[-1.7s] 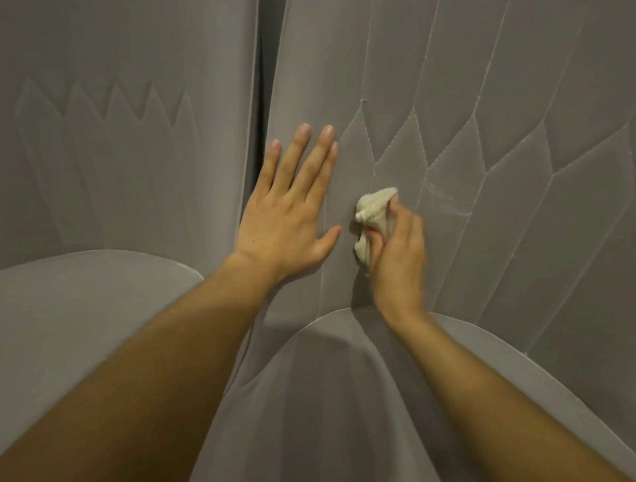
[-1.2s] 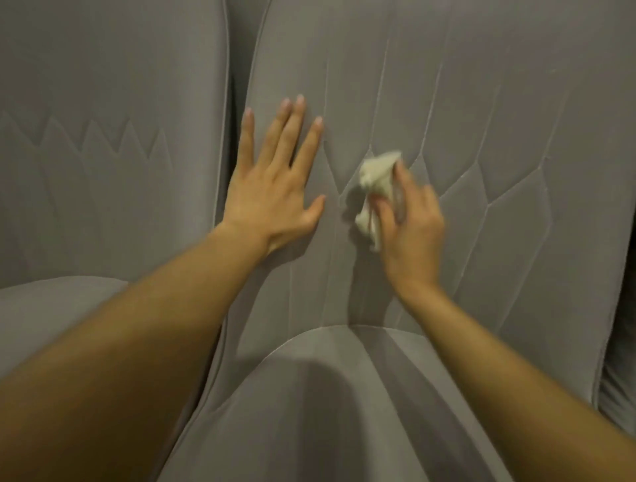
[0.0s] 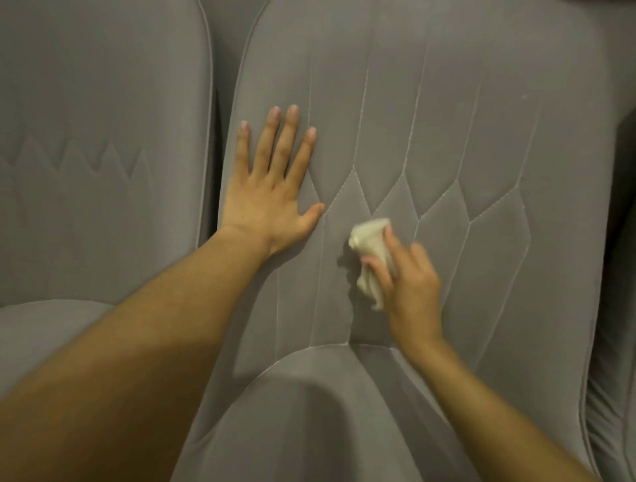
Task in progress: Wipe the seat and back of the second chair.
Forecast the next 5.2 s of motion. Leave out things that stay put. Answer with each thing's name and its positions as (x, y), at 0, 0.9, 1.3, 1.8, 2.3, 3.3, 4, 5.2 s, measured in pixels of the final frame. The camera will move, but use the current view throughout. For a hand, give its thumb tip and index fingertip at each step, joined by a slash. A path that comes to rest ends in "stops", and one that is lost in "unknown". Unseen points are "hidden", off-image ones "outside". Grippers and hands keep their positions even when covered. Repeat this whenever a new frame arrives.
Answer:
small off-white cloth: (370, 248) (375, 148) (427, 30) outside (393, 152) (365, 254) (345, 305) (385, 304)
left hand: (326, 196)/(310, 115) (328, 196)/(308, 114) (362, 123)/(353, 37) (362, 129)/(350, 45) (358, 168)/(343, 89) (347, 225)/(337, 147) (333, 276)/(325, 198) (363, 263)/(351, 163)
right hand: (367, 255)/(384, 227) (376, 154)/(392, 131) (440, 10)/outside outside (391, 167)/(404, 141) (365, 274)/(379, 242) (343, 317)/(355, 291) (384, 334)/(398, 295)

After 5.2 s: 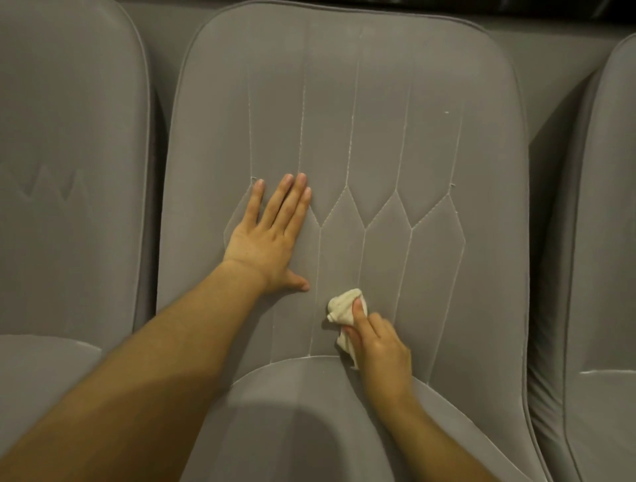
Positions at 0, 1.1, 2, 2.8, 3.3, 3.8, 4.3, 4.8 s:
small off-white cloth: (344, 313) (374, 170) (369, 193) (418, 37) (411, 58) (378, 175) (367, 256) (361, 270)
left hand: (317, 273)/(294, 176) (331, 235)/(323, 123) (351, 200)/(332, 76) (384, 172)/(353, 46) (385, 171)/(354, 46) (379, 203)/(355, 79) (359, 263)/(340, 146) (350, 277)/(334, 166)
right hand: (346, 342)/(356, 302) (379, 177)/(392, 144) (368, 202)/(377, 178) (419, 36)/(437, 7) (414, 56)/(426, 34) (382, 194)/(395, 163) (371, 287)/(385, 245) (364, 287)/(378, 260)

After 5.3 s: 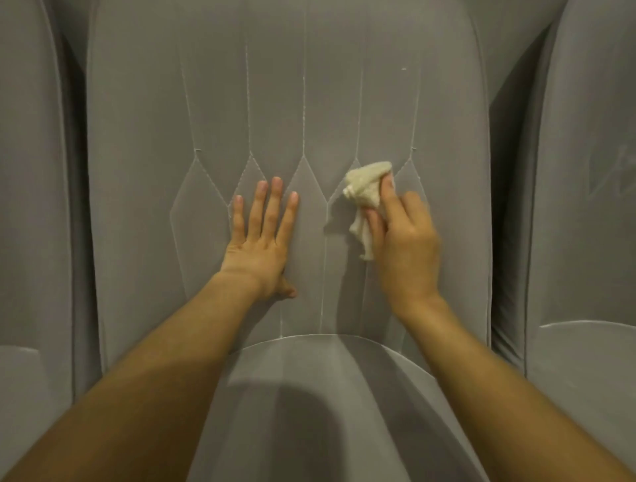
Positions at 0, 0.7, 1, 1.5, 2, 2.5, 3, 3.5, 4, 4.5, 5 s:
small off-white cloth: (365, 193) (358, 235) (340, 305) (355, 204) (395, 71) outside outside (419, 110) (390, 249) (401, 297) (427, 313)
left hand: (302, 293)/(280, 185) (304, 294)/(283, 186) (309, 290)/(281, 180) (337, 203)/(320, 66) (360, 168)/(347, 23) (379, 135)/outside (397, 135)/outside (392, 206)/(381, 71) (382, 256)/(373, 136) (371, 296)/(360, 183) (373, 309)/(357, 205)
right hand: (371, 210)/(388, 179) (366, 254)/(379, 224) (349, 319)/(355, 287) (359, 234)/(373, 195) (398, 84)/(412, 49) outside outside (426, 105)/(431, 85) (399, 287)/(409, 244) (409, 326)/(422, 291) (433, 334)/(447, 299)

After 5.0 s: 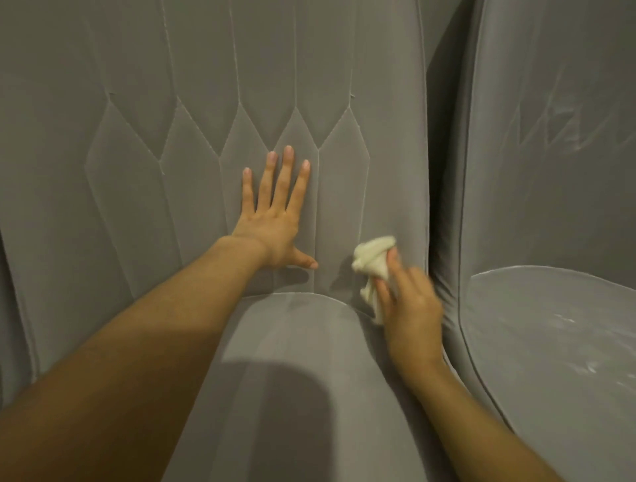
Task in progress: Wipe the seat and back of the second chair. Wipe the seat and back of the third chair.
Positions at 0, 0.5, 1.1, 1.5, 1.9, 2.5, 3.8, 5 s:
small off-white cloth: (372, 262) (379, 295) (590, 176) outside outside outside (583, 311) (537, 274)
left hand: (321, 263)/(297, 157) (321, 252)/(302, 155) (386, 166)/(355, 71) (525, 160)/(461, 75) outside/(575, 248) outside/(543, 333) outside/(520, 296) (609, 368)/(488, 299)
right hand: (377, 282)/(390, 249) (376, 285)/(393, 255) (599, 155)/(610, 155) outside outside outside (603, 320)/(585, 313) (546, 276)/(526, 271)

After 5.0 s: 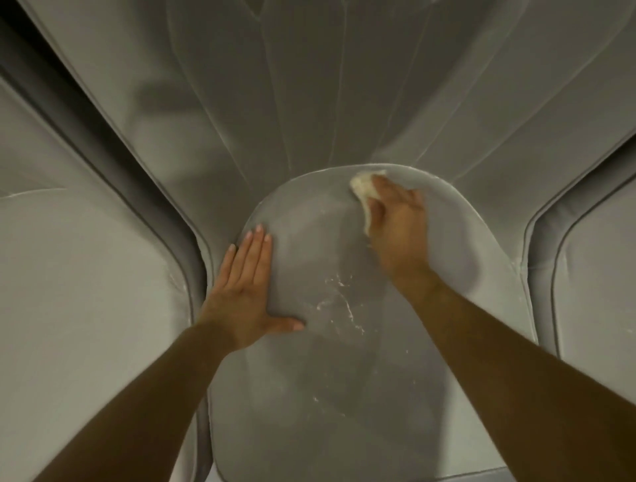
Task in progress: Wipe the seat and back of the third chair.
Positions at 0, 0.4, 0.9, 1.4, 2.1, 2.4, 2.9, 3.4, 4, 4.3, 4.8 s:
small off-white cloth: (365, 192) (298, 182) (280, 196) (299, 282) (352, 305) (324, 329) (459, 354) (406, 378) (307, 386) (301, 375) (287, 367)
left hand: (312, 322)/(268, 228) (303, 316)/(260, 235) (275, 321)/(221, 264) (300, 384)/(252, 291) (323, 425)/(272, 322) (323, 423)/(273, 323) (325, 456)/(278, 346) (329, 466)/(280, 361) outside/(259, 374) outside/(246, 376) outside/(218, 384)
right hand: (369, 198)/(359, 184) (312, 190)/(308, 170) (294, 200)/(286, 184) (311, 295)/(295, 283) (361, 315)/(351, 296) (337, 349)/(328, 324) (467, 362)/(466, 337) (410, 396)/(411, 366) (318, 398)/(319, 369) (312, 394)/(309, 365) (294, 388)/(296, 357)

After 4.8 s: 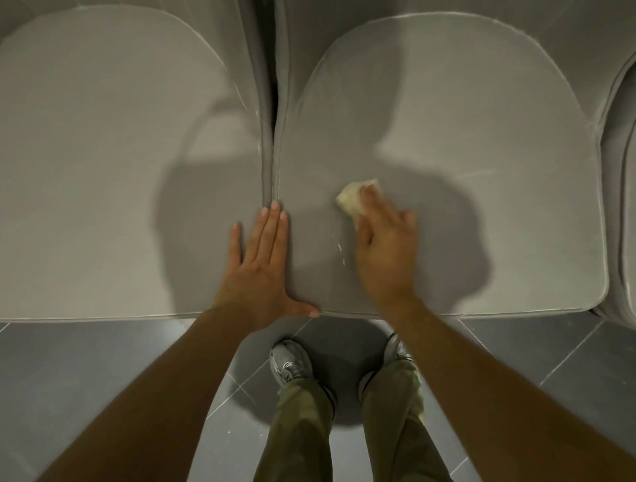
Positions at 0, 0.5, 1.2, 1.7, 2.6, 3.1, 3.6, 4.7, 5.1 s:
small off-white cloth: (354, 199) (322, 229) (265, 301) (281, 284) (443, 218) (423, 178) (402, 199) (394, 152) (402, 224)
left hand: (326, 304)/(282, 214) (299, 312)/(259, 225) (288, 327)/(239, 238) (305, 322)/(252, 242) (413, 289)/(352, 200) (417, 266)/(350, 178) (370, 265)/(314, 185) (302, 266)/(247, 193) (319, 324)/(263, 247)
right hand: (362, 215)/(361, 195) (326, 246)/(330, 226) (270, 315)/(274, 288) (292, 297)/(292, 266) (456, 231)/(453, 209) (435, 198)/(432, 174) (412, 219)/(412, 192) (405, 157)/(404, 144) (404, 237)/(406, 219)

